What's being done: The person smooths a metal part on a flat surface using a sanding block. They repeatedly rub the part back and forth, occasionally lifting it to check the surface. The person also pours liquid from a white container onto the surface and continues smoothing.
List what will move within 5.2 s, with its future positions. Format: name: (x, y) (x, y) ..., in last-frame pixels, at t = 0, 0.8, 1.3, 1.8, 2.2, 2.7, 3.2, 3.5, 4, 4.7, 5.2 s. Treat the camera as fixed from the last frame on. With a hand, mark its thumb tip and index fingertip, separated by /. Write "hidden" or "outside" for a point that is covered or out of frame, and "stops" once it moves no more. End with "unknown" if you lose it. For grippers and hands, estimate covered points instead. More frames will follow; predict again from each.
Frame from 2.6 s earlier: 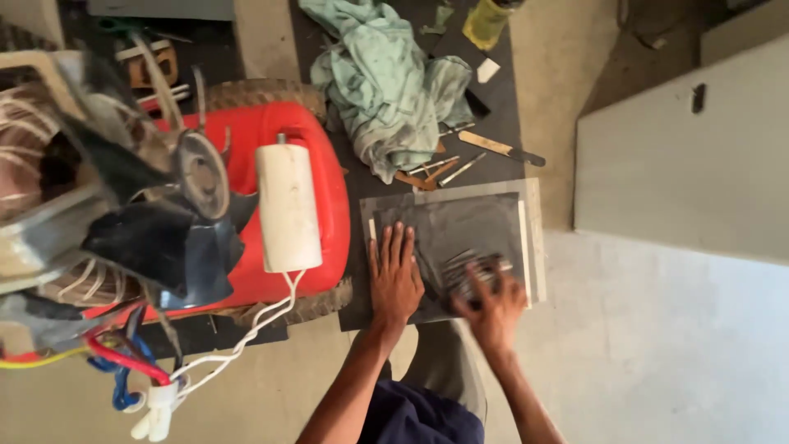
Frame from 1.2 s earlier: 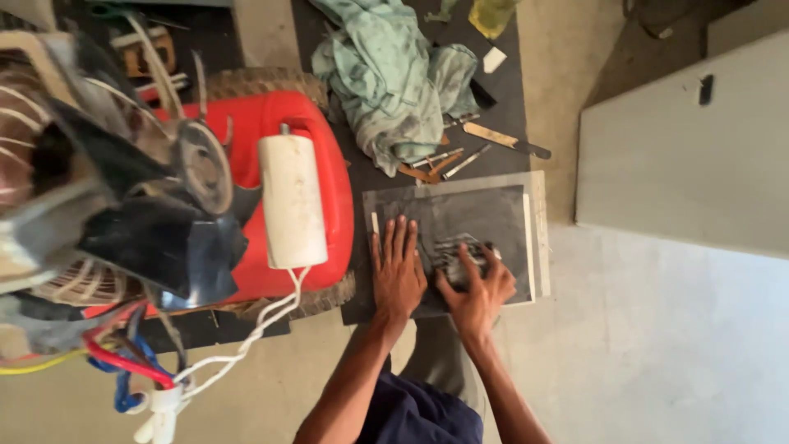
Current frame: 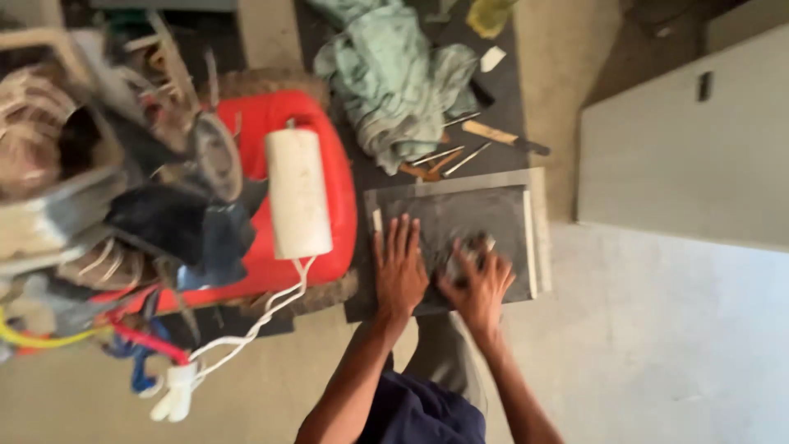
grey metal cylinder head with brass fitting: (470, 258) (538, 293) (524, 292) (525, 291) (523, 286) (533, 287) (546, 289) (546, 288) (497, 255) (547, 283) (578, 291)
left hand: (417, 250)/(416, 222) (431, 255)/(415, 222) (426, 254)/(417, 223) (427, 254)/(421, 226) (427, 253)/(420, 227) (426, 252)/(420, 226) (425, 252)/(420, 225) (425, 252)/(419, 225) (430, 237)/(423, 208) (441, 241)/(426, 208) (440, 239)/(426, 207)
right hand: (438, 280)/(454, 249) (590, 302)/(557, 267) (551, 278)/(528, 252) (559, 275)/(532, 249) (559, 277)/(530, 249) (568, 276)/(522, 236) (584, 289)/(524, 239) (587, 290)/(525, 238) (478, 268)/(517, 237) (511, 282)/(545, 250) (601, 299)/(559, 258)

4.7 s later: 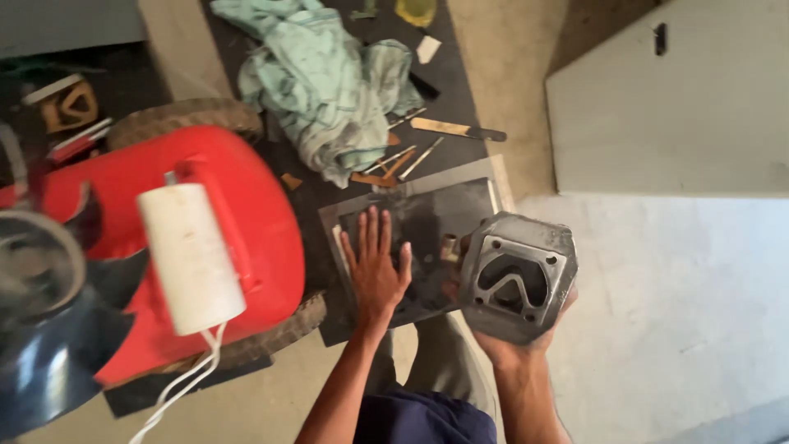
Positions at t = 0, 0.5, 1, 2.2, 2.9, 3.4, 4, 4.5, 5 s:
grey metal cylinder head with brass fitting: (519, 277) (547, 288) (539, 271) (553, 299) (546, 345) (503, 308) (450, 246) (447, 231) (465, 245)
left hand: (408, 245)/(387, 213) (407, 243)/(387, 212) (406, 242)/(386, 210) (406, 242)/(386, 210) (406, 241)/(387, 211) (404, 241)/(386, 211) (395, 237)/(388, 207) stops
right hand: (481, 282)/(514, 242) (568, 297)/(524, 252) (616, 265)/(515, 232) (597, 264)/(480, 255) (520, 338)/(483, 269) (470, 303)/(507, 244) (422, 260)/(448, 227) (418, 238)/(433, 210) (441, 249)/(454, 223)

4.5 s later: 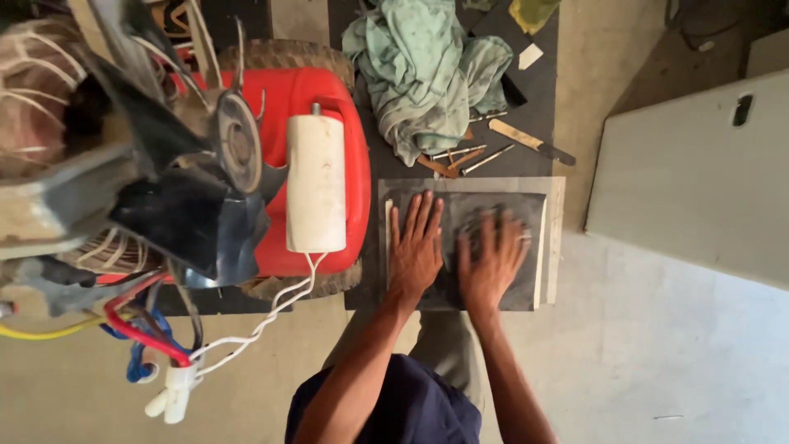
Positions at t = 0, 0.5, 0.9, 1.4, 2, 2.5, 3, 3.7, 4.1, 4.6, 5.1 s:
grey metal cylinder head with brass fitting: (491, 237) (504, 255) (504, 230) (490, 270) (508, 226) (499, 261) (524, 235) (522, 233) (506, 226) (503, 264) (511, 212)
right hand: (460, 236)/(483, 214) (478, 252)/(500, 232) (476, 225)/(499, 207) (459, 272)/(477, 250) (476, 222)/(503, 204) (466, 263)/(484, 243) (493, 230)/(519, 210) (495, 224)/(524, 209) (475, 220)/(497, 201) (473, 266)/(491, 246) (483, 211)/(507, 190)

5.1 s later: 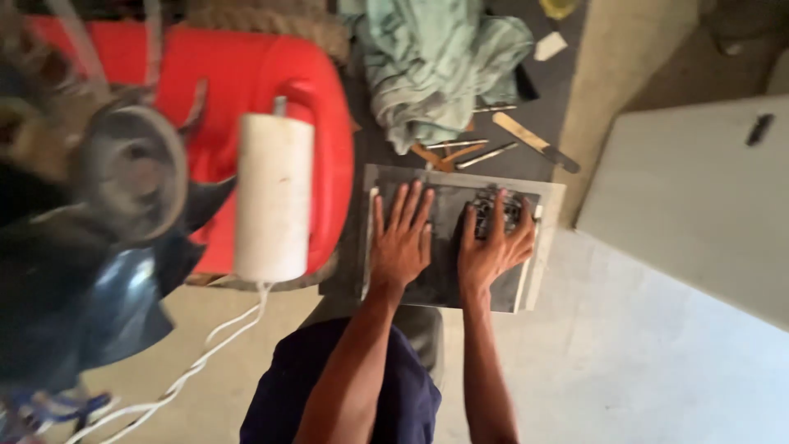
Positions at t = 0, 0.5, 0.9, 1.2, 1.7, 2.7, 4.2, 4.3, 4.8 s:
grey metal cylinder head with brass fitting: (499, 215) (463, 269) (464, 266) (464, 266) (506, 223) (506, 224) (468, 245) (483, 258) (498, 210)
right hand: (470, 209)/(498, 191) (430, 271)/(449, 249) (439, 260)/(459, 241) (433, 269)/(453, 250) (478, 213)/(507, 197) (477, 218)/(505, 201) (436, 252)/(446, 226) (457, 260)/(473, 240) (469, 204)/(495, 185)

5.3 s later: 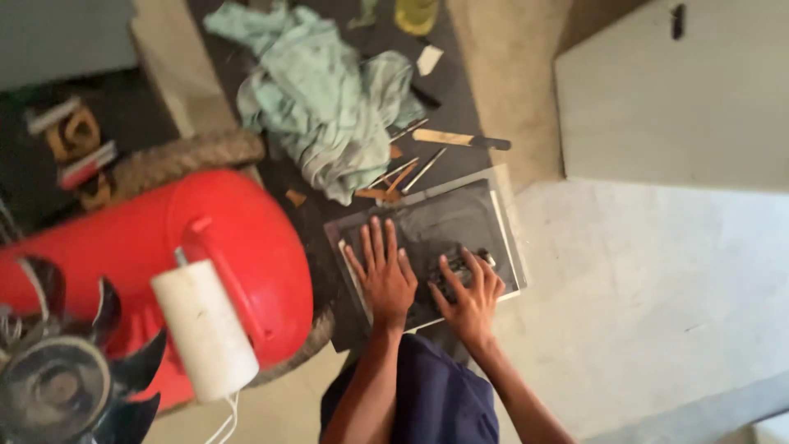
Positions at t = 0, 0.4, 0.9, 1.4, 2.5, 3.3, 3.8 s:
grey metal cylinder head with brass fitting: (459, 271) (469, 264) (471, 222) (471, 270) (473, 259) (468, 245) (472, 214)
right hand: (430, 285)/(440, 260) (432, 273)/(445, 248) (439, 227)/(454, 203) (436, 281)/(448, 254) (440, 263)/(453, 238) (436, 254)/(445, 228) (442, 214)/(462, 186)

